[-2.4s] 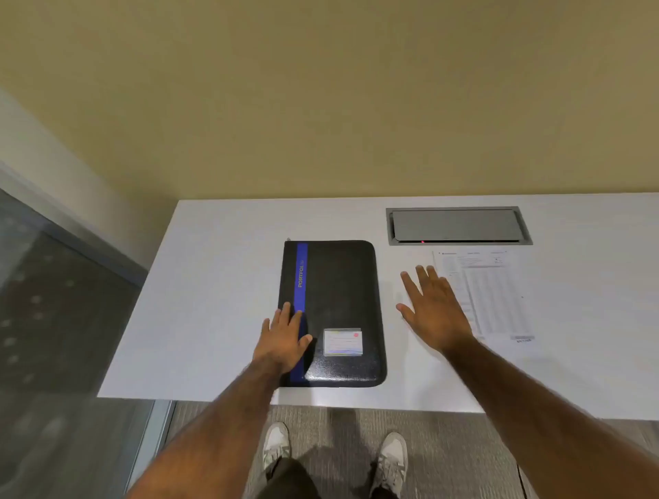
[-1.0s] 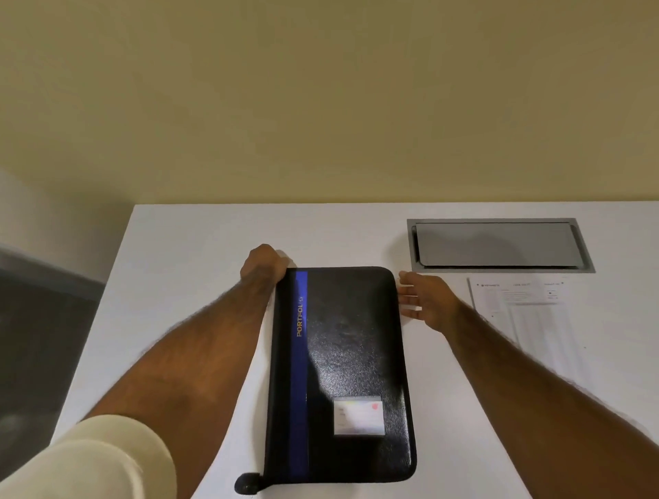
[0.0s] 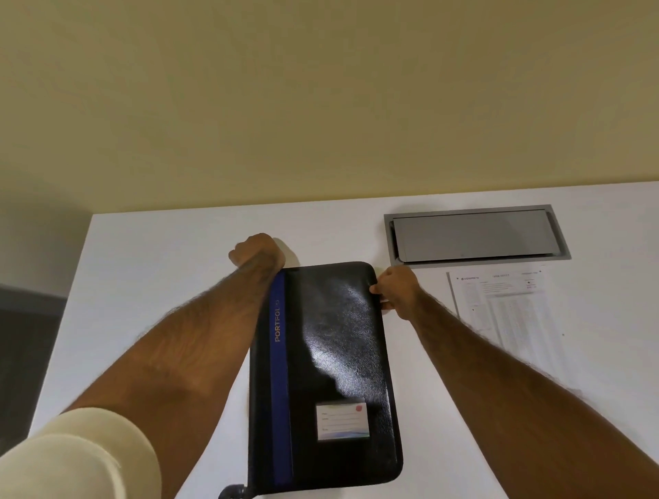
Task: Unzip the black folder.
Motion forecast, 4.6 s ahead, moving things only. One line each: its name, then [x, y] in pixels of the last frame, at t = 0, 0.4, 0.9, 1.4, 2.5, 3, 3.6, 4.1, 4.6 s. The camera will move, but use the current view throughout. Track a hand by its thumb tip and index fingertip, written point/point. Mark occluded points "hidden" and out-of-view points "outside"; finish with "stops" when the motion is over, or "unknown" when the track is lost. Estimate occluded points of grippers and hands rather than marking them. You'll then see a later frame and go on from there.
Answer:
left hand: [272, 260]/[260, 253] [309, 255]/[301, 251] [380, 258]/[366, 259] [354, 265]/[352, 263] [349, 263]/[352, 261] [347, 263]/[361, 252] [347, 313]/[377, 285] [372, 308]/[382, 297] [371, 297]/[373, 305]
right hand: [371, 292]/[374, 287] [370, 290]/[372, 286] [367, 289]/[375, 280] [384, 273]/[377, 259] [383, 277]/[374, 281] [391, 318]/[383, 318] [395, 326]/[388, 319] [384, 332]/[387, 324] [399, 329]/[390, 325]

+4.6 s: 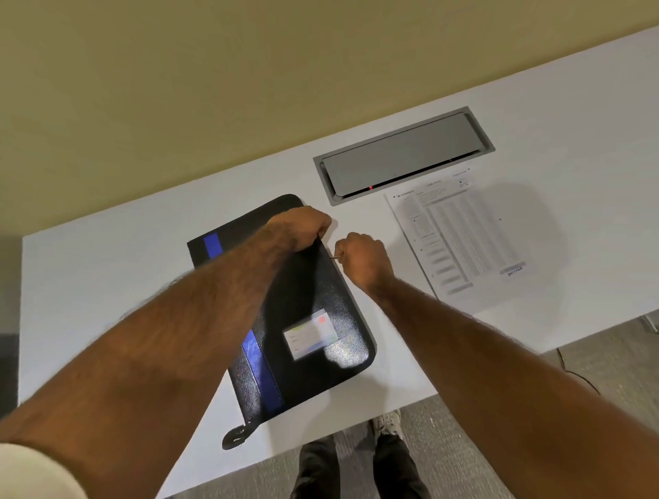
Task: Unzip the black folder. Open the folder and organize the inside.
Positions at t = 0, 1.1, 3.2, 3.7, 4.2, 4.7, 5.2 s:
black zip portfolio folder with blue stripe: [288, 307] [294, 306] [271, 300] [269, 300] [269, 303] [247, 317] [177, 350]
left hand: [311, 232]/[315, 239] [317, 248]/[324, 224] [360, 361]/[361, 356] [297, 398]/[303, 411] [241, 431]/[235, 443] [205, 452]/[181, 447] [85, 360]/[138, 347]
right hand: [348, 256]/[340, 255] [396, 354]/[383, 349] [351, 326]/[351, 328] [346, 324]/[347, 321] [343, 322]/[346, 323] [310, 338]/[316, 343] [137, 381]/[171, 389]

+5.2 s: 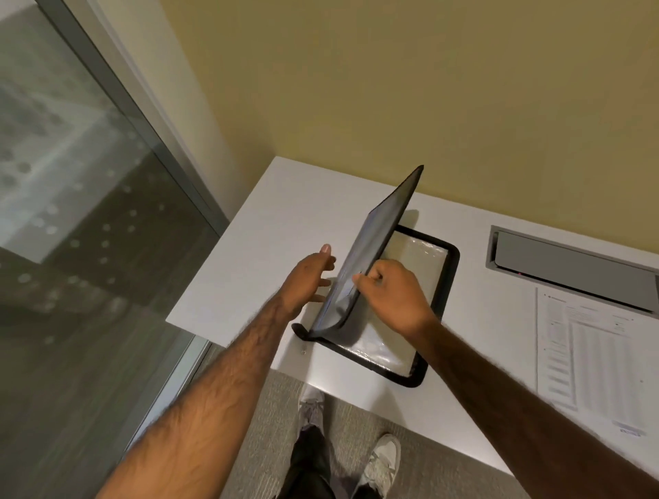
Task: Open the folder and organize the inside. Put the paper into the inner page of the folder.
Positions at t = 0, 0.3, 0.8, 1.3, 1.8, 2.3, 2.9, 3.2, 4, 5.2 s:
black zip portfolio folder with blue stripe: [379, 276] [364, 258] [333, 266] [336, 279] [333, 284] stops
white printed paper sheets: [595, 370] [595, 370] [595, 370] [595, 370] [595, 370] [595, 370] [595, 370] [595, 370] [573, 372] [598, 361]
left hand: [328, 245]/[336, 260] [328, 217]/[344, 242] [269, 215]/[274, 223] [247, 251]/[250, 243] [324, 288]/[324, 259] [325, 293]/[326, 263] [398, 297]/[392, 266] [502, 337]/[490, 300] [545, 380]/[549, 334] [586, 358]/[552, 316]
right hand: [357, 275]/[372, 292] [315, 254]/[320, 262] [379, 293]/[391, 283] [407, 314]/[418, 306] [366, 313]/[392, 279] [370, 319]/[390, 284] [437, 329]/[450, 300] [547, 356]/[555, 333] [618, 345]/[632, 314] outside/[654, 347]

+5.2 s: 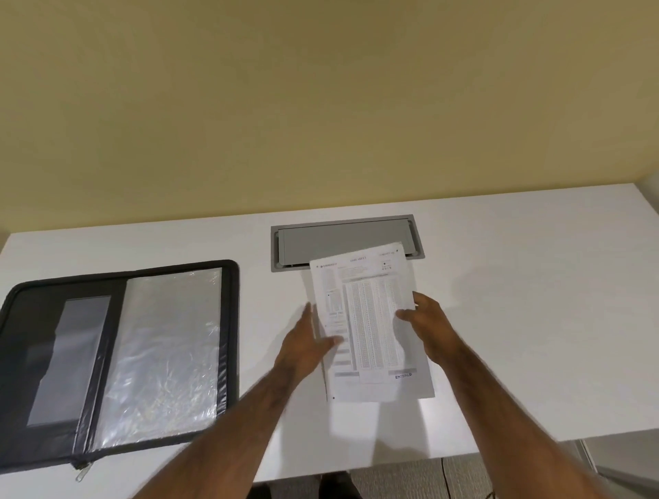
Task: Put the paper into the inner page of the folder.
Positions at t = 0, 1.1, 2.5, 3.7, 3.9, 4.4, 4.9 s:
white printed paper sheets: [369, 323] [357, 288] [360, 293] [259, 290] [256, 300] [246, 276] [185, 198]
left hand: [342, 335]/[317, 302] [330, 280]/[328, 266] [324, 284]/[326, 272] [170, 300]/[153, 268] [169, 303]/[154, 269] [145, 304]/[153, 302] [162, 294]/[167, 295]
right hand: [397, 314]/[391, 297] [390, 293]/[385, 270] [390, 303]/[388, 284] [278, 291]/[271, 296] [269, 302]/[258, 304] [260, 278]/[254, 281] [209, 200]/[210, 202]

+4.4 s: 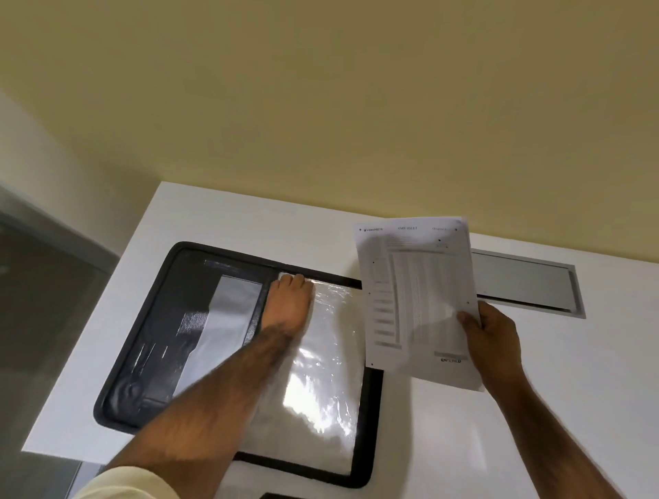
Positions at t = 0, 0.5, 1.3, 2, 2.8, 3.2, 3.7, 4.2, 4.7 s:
white printed paper sheets: [420, 298] [384, 203] [335, 194] [354, 193] [364, 194] [368, 187] [366, 186] [348, 203] [348, 211]
left hand: [304, 297]/[308, 296] [322, 291]/[324, 292] [327, 290]/[328, 295] [320, 290]/[323, 295] [328, 296]/[327, 294] [325, 295]/[328, 298] [321, 295]/[323, 297] [337, 294]/[337, 299] [327, 295]/[329, 301]
right hand: [463, 315]/[457, 316] [428, 218]/[423, 219] [379, 200]/[373, 195] [400, 204]/[394, 204] [412, 206]/[411, 209] [413, 198]/[418, 199] [413, 195]/[413, 197] [391, 205]/[384, 202] [391, 209]/[381, 206]

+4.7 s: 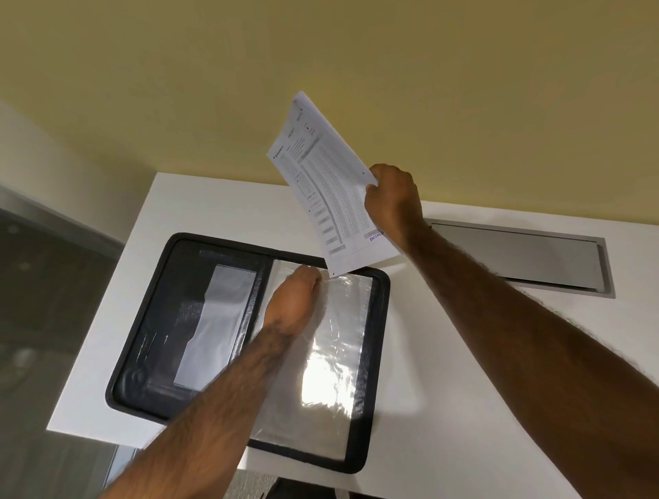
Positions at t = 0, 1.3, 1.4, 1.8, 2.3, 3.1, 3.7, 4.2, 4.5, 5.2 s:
black zip portfolio folder with blue stripe: [248, 341] [248, 341] [247, 341] [248, 342] [246, 342] [249, 344] [256, 339] [261, 337] stops
white printed paper sheets: [332, 191] [311, 209] [310, 211] [310, 215] [311, 220] [315, 224] [320, 251] [319, 271] [315, 287] [325, 314]
left hand: [317, 282]/[319, 287] [341, 275]/[346, 274] [346, 277]/[348, 272] [351, 269]/[350, 253] [350, 260]/[348, 262] [352, 265]/[352, 259] [353, 272]/[358, 268] [363, 268]/[365, 264] [364, 260]/[365, 252] [329, 265]/[334, 270]
right hand: [378, 186]/[369, 183] [343, 216]/[336, 211] [344, 217]/[336, 212] [347, 220]/[338, 215] [339, 241]/[342, 236] [351, 255]/[349, 256] [359, 244]/[360, 241] [363, 230]/[364, 207] [363, 245]/[356, 223] [371, 247]/[347, 242]

